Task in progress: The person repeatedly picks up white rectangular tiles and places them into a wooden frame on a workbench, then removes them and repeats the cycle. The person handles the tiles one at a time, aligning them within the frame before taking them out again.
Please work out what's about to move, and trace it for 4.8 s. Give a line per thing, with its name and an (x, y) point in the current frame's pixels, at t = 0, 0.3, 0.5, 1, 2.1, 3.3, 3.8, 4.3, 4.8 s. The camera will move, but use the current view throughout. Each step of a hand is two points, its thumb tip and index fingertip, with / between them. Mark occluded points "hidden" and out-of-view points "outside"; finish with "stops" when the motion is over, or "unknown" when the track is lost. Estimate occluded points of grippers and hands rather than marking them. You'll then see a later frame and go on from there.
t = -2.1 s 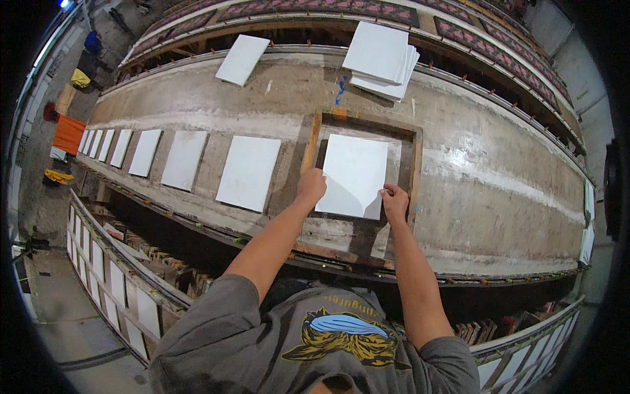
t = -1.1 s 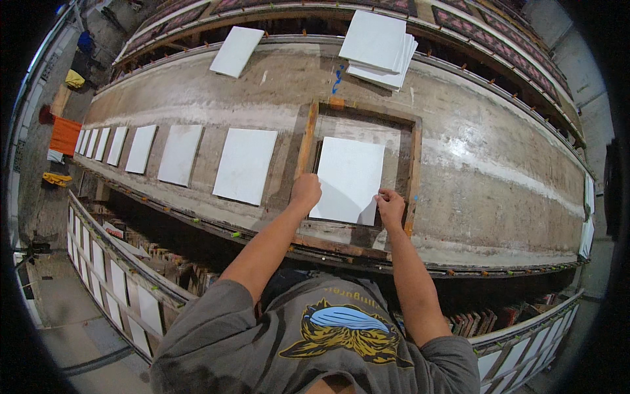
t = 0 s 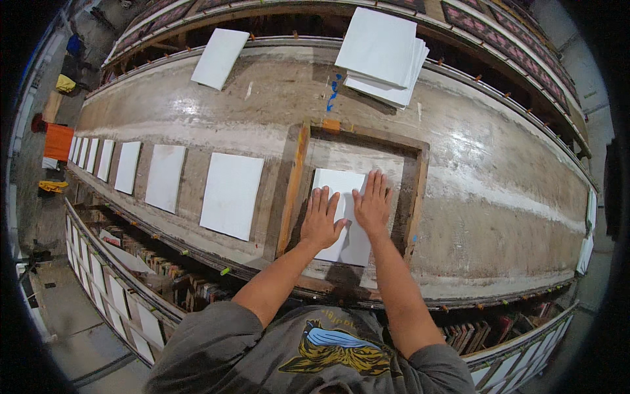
wooden frame: (350, 209) (350, 209) (350, 209) (350, 209) (420, 187) (441, 226) (441, 227) (447, 226) (448, 227)
right hand: (354, 192)/(373, 173) (351, 211)/(370, 191) (347, 221)/(367, 200) (384, 231)/(407, 218) (460, 237)/(474, 228) (471, 260)/(482, 251) (471, 261)/(483, 251) (470, 253)/(485, 242) (392, 122)/(402, 114)

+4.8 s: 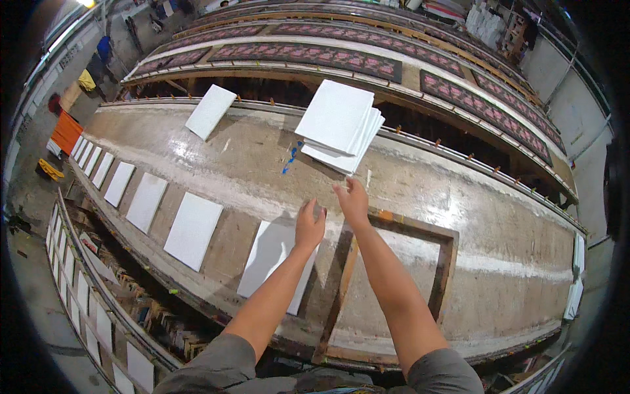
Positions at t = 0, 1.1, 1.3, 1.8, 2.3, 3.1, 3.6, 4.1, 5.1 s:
white rectangular tile: (335, 115) (351, 135) (365, 170) (403, 259) (396, 277) (382, 287) (381, 289) stops
left hand: (322, 209)/(313, 198) (310, 165)/(308, 155) (320, 180)/(313, 166) (363, 237)/(357, 225) (357, 287)/(349, 275) (354, 289)/(345, 271) (355, 290)/(345, 272) (356, 293)/(346, 276) (382, 296)/(380, 275)
right hand: (335, 186)/(349, 179) (374, 158)/(382, 152) (396, 185)/(404, 176) (437, 250)/(466, 237) (417, 282)/(428, 271) (403, 291)/(415, 279) (403, 294)/(416, 281) (400, 294)/(415, 283) (389, 294)/(405, 278)

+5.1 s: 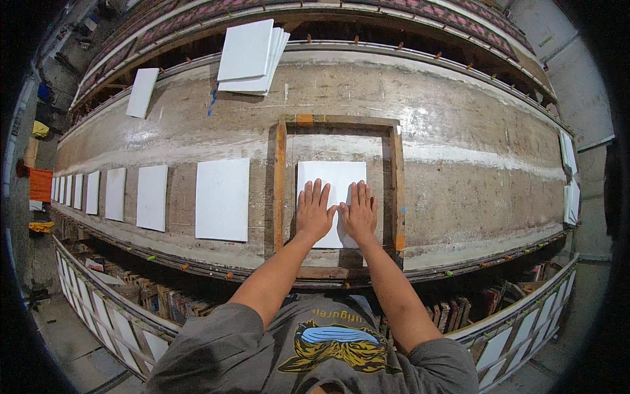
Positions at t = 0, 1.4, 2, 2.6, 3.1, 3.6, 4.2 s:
wooden frame: (339, 193) (339, 193) (335, 194) (423, 164) (428, 189) (435, 196) (434, 198)
left hand: (334, 206)/(326, 184) (327, 206)/(319, 185) (281, 212)/(271, 210) (366, 186)/(352, 177) (379, 209)/(363, 202) (389, 219)/(376, 208) (390, 221)/(373, 212)
right hand: (343, 202)/(356, 183) (353, 221)/(365, 198) (391, 226)/(402, 222) (462, 197)/(471, 191) (463, 212)/(469, 206) (467, 223)/(474, 216) (468, 223)/(476, 216)

